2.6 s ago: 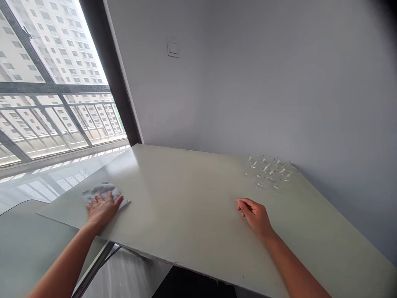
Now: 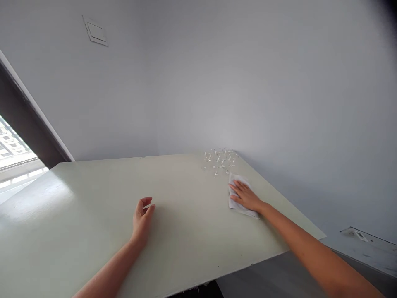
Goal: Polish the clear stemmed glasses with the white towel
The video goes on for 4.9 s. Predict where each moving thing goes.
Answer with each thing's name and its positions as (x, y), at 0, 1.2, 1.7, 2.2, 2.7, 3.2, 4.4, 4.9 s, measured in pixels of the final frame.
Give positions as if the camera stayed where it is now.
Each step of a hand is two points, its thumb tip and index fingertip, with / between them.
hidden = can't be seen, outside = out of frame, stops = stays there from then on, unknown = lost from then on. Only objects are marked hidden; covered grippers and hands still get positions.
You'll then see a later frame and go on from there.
white towel: (243, 196) (228, 211) stops
clear stemmed glass: (208, 160) (201, 172) (163, 183) (133, 177) (103, 171) stops
clear stemmed glass: (218, 164) (218, 164) (218, 164) (218, 164) (218, 164) (206, 161) (85, 186) (95, 181)
left hand: (153, 205)/(152, 201) (175, 201)/(176, 195) (167, 184)/(167, 186) unknown
right hand: (232, 197)/(230, 186) (198, 182)/(198, 181) (179, 197)/(176, 194) (180, 195)/(179, 198) (181, 194)/(180, 196) (202, 165)/(205, 162) (190, 195)/(189, 191) (211, 173)/(212, 167)

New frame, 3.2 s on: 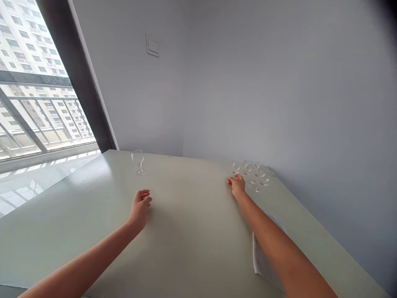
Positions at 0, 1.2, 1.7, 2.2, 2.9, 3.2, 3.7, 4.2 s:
clear stemmed glass: (236, 173) (126, 173) (132, 170) stops
clear stemmed glass: (247, 171) (247, 171) (247, 171) (243, 173) (171, 195) (126, 187) (122, 183) (125, 181)
left hand: (150, 198)/(149, 192) (136, 174)/(136, 174) (139, 175)/(138, 174) unknown
right hand: (229, 175)/(233, 173) (213, 206)/(212, 200) (238, 186)/(240, 179) (236, 177)/(239, 174) (173, 210)/(173, 194) (204, 204)/(202, 195) (250, 208)/(249, 202) (270, 195)/(276, 194)

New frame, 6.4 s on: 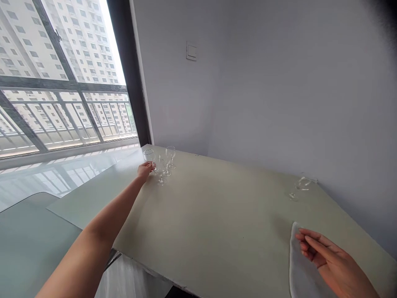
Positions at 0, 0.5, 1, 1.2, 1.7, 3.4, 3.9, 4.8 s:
white towel: (307, 273) (307, 273) (307, 273) (307, 273) (307, 273) (307, 273) (225, 218) (328, 202)
clear stemmed glass: (150, 160) (158, 155) stops
wide clear stemmed glass: (301, 186) (301, 186) (303, 184) (270, 176) (181, 212) (152, 162) stops
right hand: (309, 238)/(303, 231) (314, 219)/(315, 216) (287, 183)/(293, 186) (259, 182)/(261, 181) (195, 222)/(194, 204) (307, 256)/(317, 239) (210, 228)/(209, 205) (306, 196)/(312, 193)

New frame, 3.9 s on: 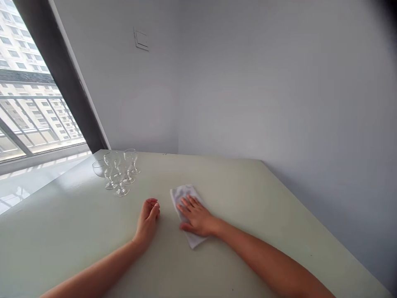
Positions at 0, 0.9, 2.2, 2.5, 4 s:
white towel: (190, 215) (266, 177) (283, 212) (323, 245) (157, 267)
left hand: (159, 204)/(158, 203) (162, 205)/(162, 205) (165, 208)/(165, 204) (167, 208)/(166, 204) (127, 181)/(109, 177)
right hand: (181, 228)/(178, 205) (255, 175)/(259, 171) (263, 207)/(263, 197) (298, 235)/(300, 222) (161, 280)/(152, 269)

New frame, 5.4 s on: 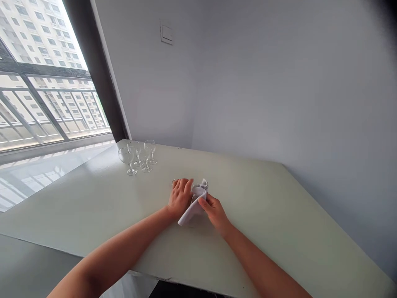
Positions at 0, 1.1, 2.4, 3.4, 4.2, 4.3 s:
white towel: (195, 204) (209, 203) (206, 208) (202, 220) (209, 201) (224, 193)
clear stemmed glass: (194, 193) (208, 189) (203, 200) (201, 204) (200, 201) (196, 192)
left hand: (191, 191)/(194, 181) (196, 191)/(200, 185) (195, 200)/(188, 206) (191, 204)/(182, 202) (191, 203)/(185, 211) (187, 195)/(184, 200)
right hand: (200, 200)/(194, 199) (212, 195)/(208, 193) (204, 215)/(202, 214) (198, 219)/(197, 216) (207, 206)/(203, 211) (219, 195)/(211, 190)

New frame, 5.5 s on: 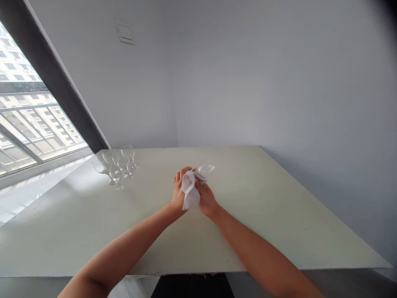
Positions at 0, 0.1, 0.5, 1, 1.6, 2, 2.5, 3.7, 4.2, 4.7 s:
white towel: (192, 189) (192, 192) (191, 209) (188, 189) (186, 196) (177, 202) (169, 210) (169, 210) (194, 216) (195, 199)
clear stemmed glass: (203, 171) (204, 169) (186, 177) (175, 179) (175, 181) (160, 175) (174, 181) (250, 156) stops
left hand: (197, 183)/(197, 173) (197, 184)/(198, 175) (191, 181)/(191, 171) (184, 181)/(174, 171) (186, 192)/(177, 174) (173, 180)/(159, 169) (185, 186)/(173, 170) (174, 182)/(170, 176) (130, 171)/(116, 172) (137, 167)/(133, 167)

